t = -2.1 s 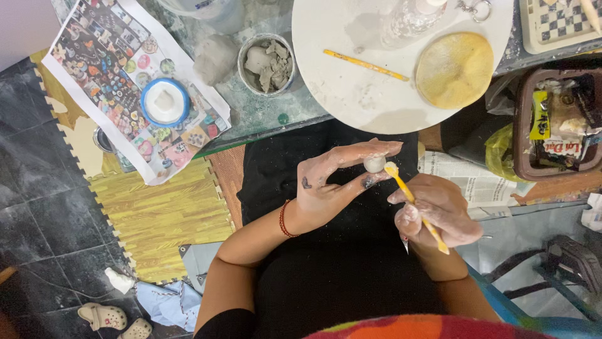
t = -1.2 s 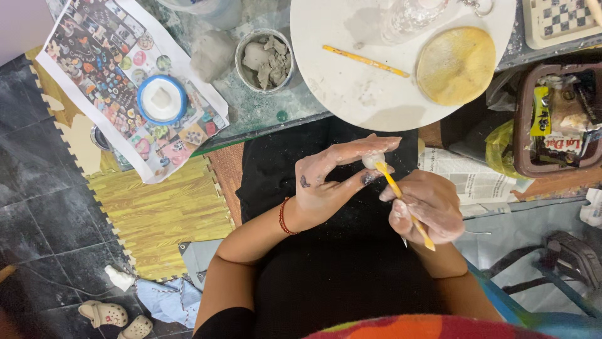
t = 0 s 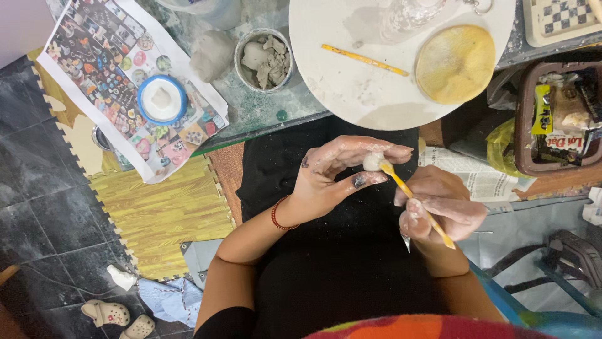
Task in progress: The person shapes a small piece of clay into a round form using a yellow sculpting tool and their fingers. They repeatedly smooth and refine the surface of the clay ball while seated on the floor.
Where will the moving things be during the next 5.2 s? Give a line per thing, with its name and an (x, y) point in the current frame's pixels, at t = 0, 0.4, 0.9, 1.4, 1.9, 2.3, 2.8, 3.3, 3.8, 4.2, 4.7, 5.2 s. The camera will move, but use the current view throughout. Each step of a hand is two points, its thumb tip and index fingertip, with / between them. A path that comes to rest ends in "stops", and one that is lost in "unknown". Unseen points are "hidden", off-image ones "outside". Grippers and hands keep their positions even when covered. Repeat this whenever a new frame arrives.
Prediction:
small gray clay piece: (373, 161) (373, 159) (370, 156) (368, 152) (365, 149) (365, 148) (368, 154) (370, 152) (370, 152) (366, 155) (375, 161) (383, 164)
yellow sculpting tool with flared tip: (418, 204) (416, 200) (414, 199) (411, 201) (401, 198) (397, 195) (409, 191) (413, 196) (412, 198) (426, 198) (438, 168) (445, 162)
left hand: (376, 179)/(380, 152) (375, 178)/(386, 146) (366, 167)/(388, 134) (363, 161)/(386, 131) (361, 160)/(380, 122) (361, 157)/(376, 116) (354, 155)/(389, 131) (357, 159)/(391, 132) (355, 150)/(391, 127) (350, 148)/(391, 117) (361, 159)/(381, 112) (371, 168)/(386, 142)
right hand: (411, 199)/(433, 193) (410, 196)/(424, 190) (408, 195)/(425, 188) (405, 193)/(419, 188) (392, 191)/(397, 185) (389, 189)/(399, 186) (404, 185)/(429, 179) (408, 190)/(429, 182) (408, 188)/(431, 181) (416, 207)/(445, 188) (372, 172)/(418, 173) (381, 174)/(435, 170)

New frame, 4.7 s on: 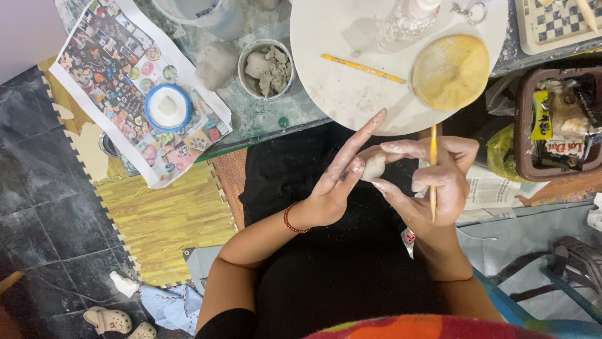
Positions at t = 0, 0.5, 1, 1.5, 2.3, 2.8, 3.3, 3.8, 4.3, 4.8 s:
small gray clay piece: (373, 167) (381, 170) (383, 169) (384, 173) (388, 173) (390, 174) (389, 173) (388, 172) stops
yellow sculpting tool with flared tip: (434, 173) (441, 167) (462, 186) (462, 197) (450, 201) (456, 202) (458, 205) (447, 210) (441, 204) (440, 205)
left hand: (359, 165)/(378, 119) (369, 174)/(384, 148) (377, 181)/(394, 159) (376, 186)/(384, 165) (379, 183)/(385, 165) (378, 183)/(386, 167) (378, 183)/(385, 166) (379, 180)/(384, 163) stops
right hand: (371, 178)/(415, 179) (379, 180)/(432, 176) (504, 216)/(446, 172) (457, 197)/(464, 186) (436, 193)/(451, 187) (443, 187)/(461, 187) (447, 189)/(471, 189) (433, 194)/(457, 193) (423, 187)/(425, 198) (421, 189)/(423, 200)

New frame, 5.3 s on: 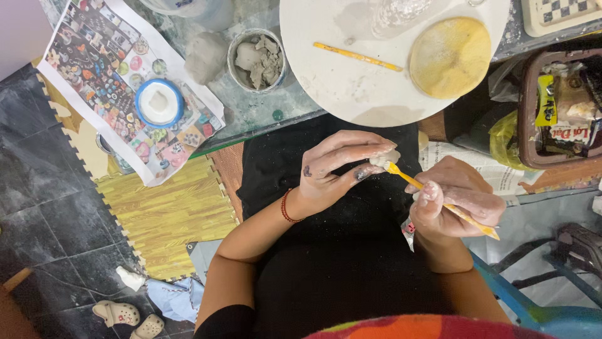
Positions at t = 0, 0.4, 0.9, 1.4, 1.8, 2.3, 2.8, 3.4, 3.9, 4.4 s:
small gray clay piece: (386, 158) (385, 158) (387, 159) (387, 163) (388, 164) (390, 167) (385, 171) (377, 165) (377, 161) (375, 157)
yellow sculpting tool with flared tip: (443, 202) (434, 198) (445, 189) (455, 183) (468, 170) (463, 144) (452, 153) (456, 175) (436, 197) (421, 196)
left hand: (376, 169)/(384, 149) (377, 168)/(382, 148) (376, 170)/(383, 152) (376, 170)/(386, 155) (374, 170)/(386, 154) (374, 174)/(385, 127) (374, 182)/(391, 144) (360, 174)/(386, 155) (363, 170)/(378, 146) (364, 166)/(380, 143)
right hand: (425, 181)/(429, 190) (416, 179)/(417, 193) (432, 173)/(457, 171) (443, 163)/(467, 167) (457, 150)/(473, 159) (387, 187)/(439, 171) (380, 187)/(436, 178) (457, 197)/(475, 170) (423, 203)/(455, 194) (411, 197)/(434, 193)

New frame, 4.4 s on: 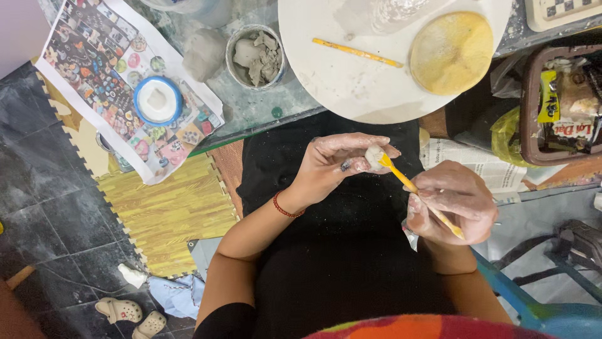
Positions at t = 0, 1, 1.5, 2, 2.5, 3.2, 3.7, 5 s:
small gray clay piece: (374, 156) (372, 150) (371, 151) (370, 150) (373, 146) (363, 132) (360, 136) (254, 122)
yellow sculpting tool with flared tip: (421, 196) (421, 195) (419, 197) (424, 192) (441, 175) (466, 40) (434, 49) hidden
left hand: (364, 165)/(380, 141) (368, 164)/(370, 141) (366, 165)/(366, 143) (372, 165)/(366, 123) (367, 159)/(370, 135) (360, 145)/(359, 108) (355, 148)/(355, 109) (253, 146)/(229, 129)
right hand: (411, 197)/(435, 192) (413, 193)/(431, 190) (410, 198)/(433, 191) (418, 191)/(443, 183) (450, 173)/(464, 166) (418, 79)/(435, 59) (364, 164)/(370, 121) (261, 131)/(252, 117)

